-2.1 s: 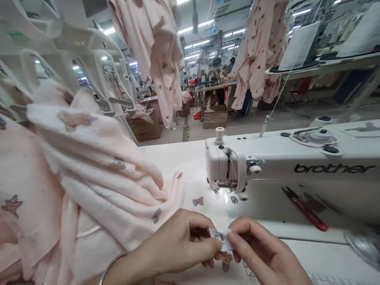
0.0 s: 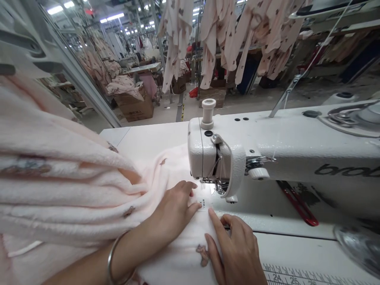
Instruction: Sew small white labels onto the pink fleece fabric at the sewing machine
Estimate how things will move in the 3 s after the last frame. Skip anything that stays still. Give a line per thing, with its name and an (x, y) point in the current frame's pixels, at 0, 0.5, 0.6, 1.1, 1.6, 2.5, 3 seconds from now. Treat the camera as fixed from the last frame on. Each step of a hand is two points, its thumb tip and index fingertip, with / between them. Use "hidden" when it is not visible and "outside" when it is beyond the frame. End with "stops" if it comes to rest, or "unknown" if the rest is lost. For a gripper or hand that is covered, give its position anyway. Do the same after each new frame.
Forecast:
small white label: (204, 203) (204, 204) (204, 204) (204, 204) (202, 193) (205, 189) (207, 187)
pink fleece garment with bear print: (110, 202) (108, 202) (108, 202) (108, 202) (109, 197) (113, 194) (111, 194)
left hand: (197, 203)/(198, 198) (194, 237)/(204, 212) (194, 237)/(205, 212) (195, 236)/(206, 212) (191, 219)/(202, 201) (190, 210)/(200, 197) (191, 201)/(199, 188)
right hand: (211, 234)/(211, 210) (210, 234)/(212, 211) (210, 235)/(212, 211) (213, 233)/(213, 211) (227, 200)/(210, 189) (229, 224)/(205, 195) (233, 225)/(206, 197)

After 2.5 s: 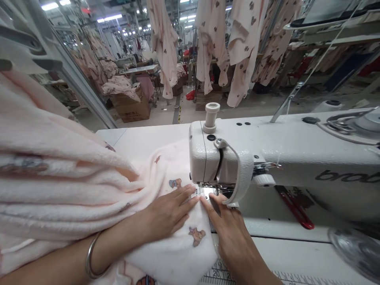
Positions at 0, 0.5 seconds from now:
left hand: (189, 215)/(199, 202) (189, 206)/(198, 192)

